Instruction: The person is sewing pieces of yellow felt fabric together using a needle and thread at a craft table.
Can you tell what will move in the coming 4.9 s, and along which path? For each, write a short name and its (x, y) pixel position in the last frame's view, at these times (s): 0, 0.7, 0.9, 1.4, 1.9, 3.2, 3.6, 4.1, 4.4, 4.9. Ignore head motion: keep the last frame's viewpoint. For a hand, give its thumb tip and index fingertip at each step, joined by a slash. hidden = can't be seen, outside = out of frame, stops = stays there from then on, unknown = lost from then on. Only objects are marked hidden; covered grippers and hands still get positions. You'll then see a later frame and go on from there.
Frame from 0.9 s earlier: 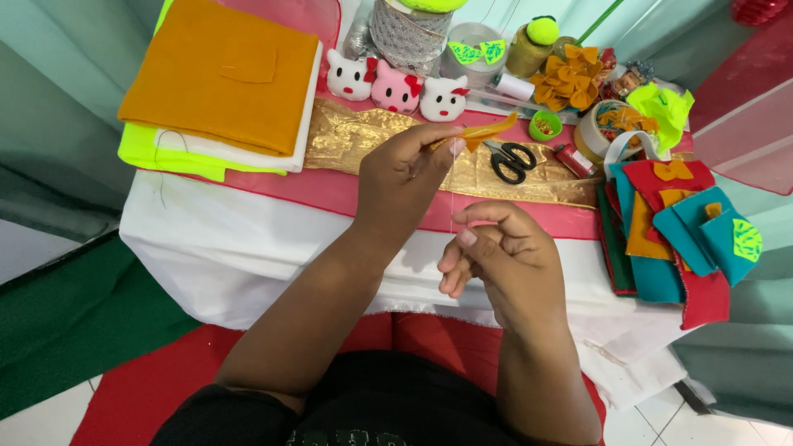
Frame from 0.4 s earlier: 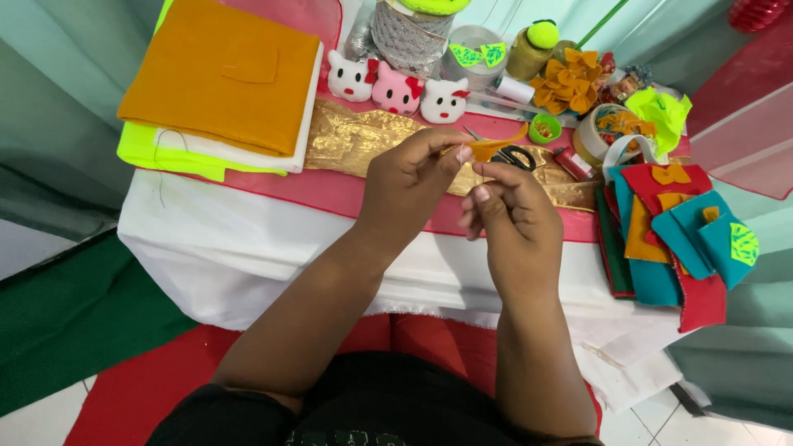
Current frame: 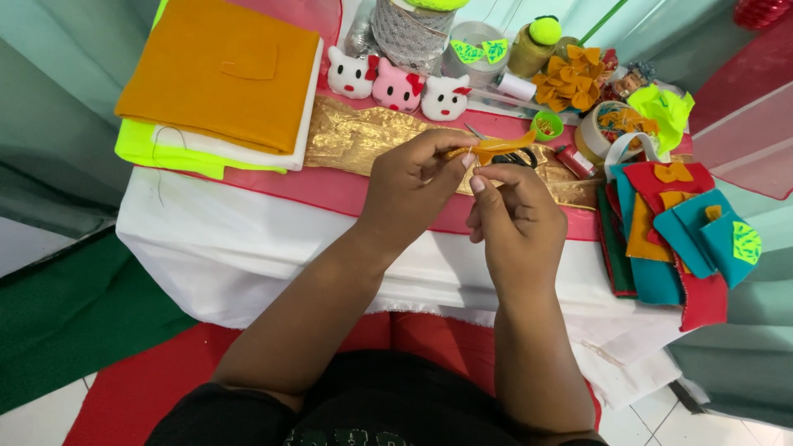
small yellow felt pieces: (493, 146) (481, 169) (476, 187) (475, 199) (477, 207) (490, 177) (493, 179) stops
sewing needle with thread: (475, 175) (485, 174) (489, 173) (509, 186) (496, 190) (481, 187) stops
left hand: (466, 157)/(473, 142) (464, 153)/(474, 148) (466, 158)/(473, 153) (464, 156)/(470, 162) (486, 183)/(482, 163) (494, 180)/(498, 172) stops
right hand: (480, 177)/(477, 174) (492, 176)/(487, 173) (496, 174)/(492, 170) (512, 178)/(510, 173) (504, 197)/(506, 193) (488, 195)/(481, 198) stops

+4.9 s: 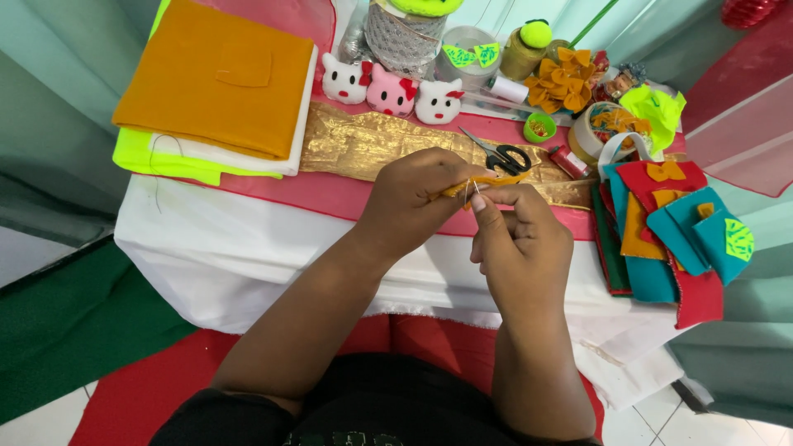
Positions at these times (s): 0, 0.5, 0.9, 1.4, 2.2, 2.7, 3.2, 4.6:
small yellow felt pieces: (484, 182) (476, 187) (472, 218) (491, 225) (491, 226) (491, 227) (477, 225) (454, 167)
sewing needle with thread: (476, 188) (471, 180) (483, 193) (564, 214) (597, 228) (604, 238) (493, 218) (551, 206)
left hand: (477, 184)/(486, 173) (475, 187)/(476, 184) (478, 212)/(485, 207) (471, 220)/(506, 217) (472, 220)/(495, 217) (484, 225)/(496, 219) (490, 232)/(501, 221) (457, 167)/(473, 153)
right hand: (482, 198)/(475, 200) (485, 193)/(511, 167) (488, 198)/(488, 188) (606, 208)/(617, 176) (588, 225)/(655, 203) (606, 238)/(682, 220) (493, 220)/(486, 210) (566, 230)/(552, 208)

